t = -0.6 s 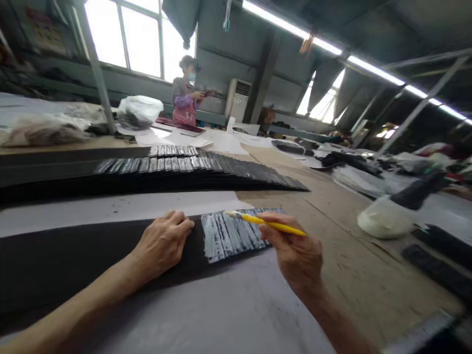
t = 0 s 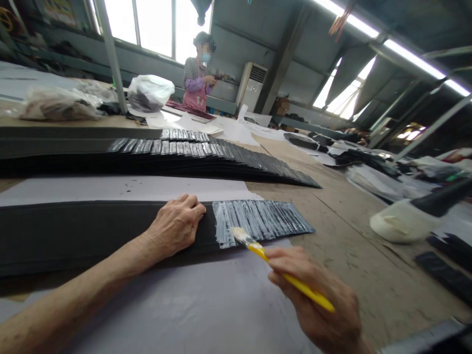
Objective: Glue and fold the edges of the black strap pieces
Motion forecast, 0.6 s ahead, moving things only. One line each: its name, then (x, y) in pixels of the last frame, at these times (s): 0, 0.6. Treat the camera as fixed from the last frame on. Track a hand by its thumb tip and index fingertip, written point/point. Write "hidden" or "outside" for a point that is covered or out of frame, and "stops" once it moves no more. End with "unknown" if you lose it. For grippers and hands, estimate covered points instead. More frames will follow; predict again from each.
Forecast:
yellow-handled glue brush: (279, 268) (245, 214)
right hand: (277, 273)/(271, 266) (245, 223)/(240, 218)

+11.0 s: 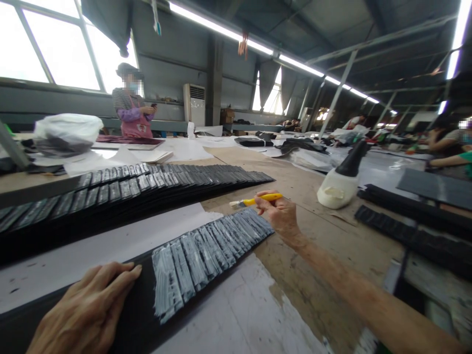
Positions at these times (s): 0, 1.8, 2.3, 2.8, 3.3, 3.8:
yellow-handled glue brush: (257, 201) (294, 223) (303, 216) (287, 207) (205, 219) (199, 224)
right hand: (254, 197)/(256, 198) (293, 217)/(293, 216) (301, 210)/(302, 210) (288, 197)/(290, 197) (213, 205)/(217, 207) (208, 212)/(211, 211)

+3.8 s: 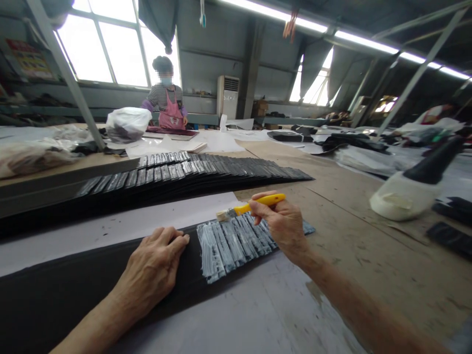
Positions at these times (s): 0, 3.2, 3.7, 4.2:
yellow-handled glue brush: (251, 206) (424, 190) (429, 188) (429, 188)
right hand: (252, 199)/(254, 199) (431, 184)/(430, 185) (352, 207)/(350, 211) (314, 207)/(309, 210)

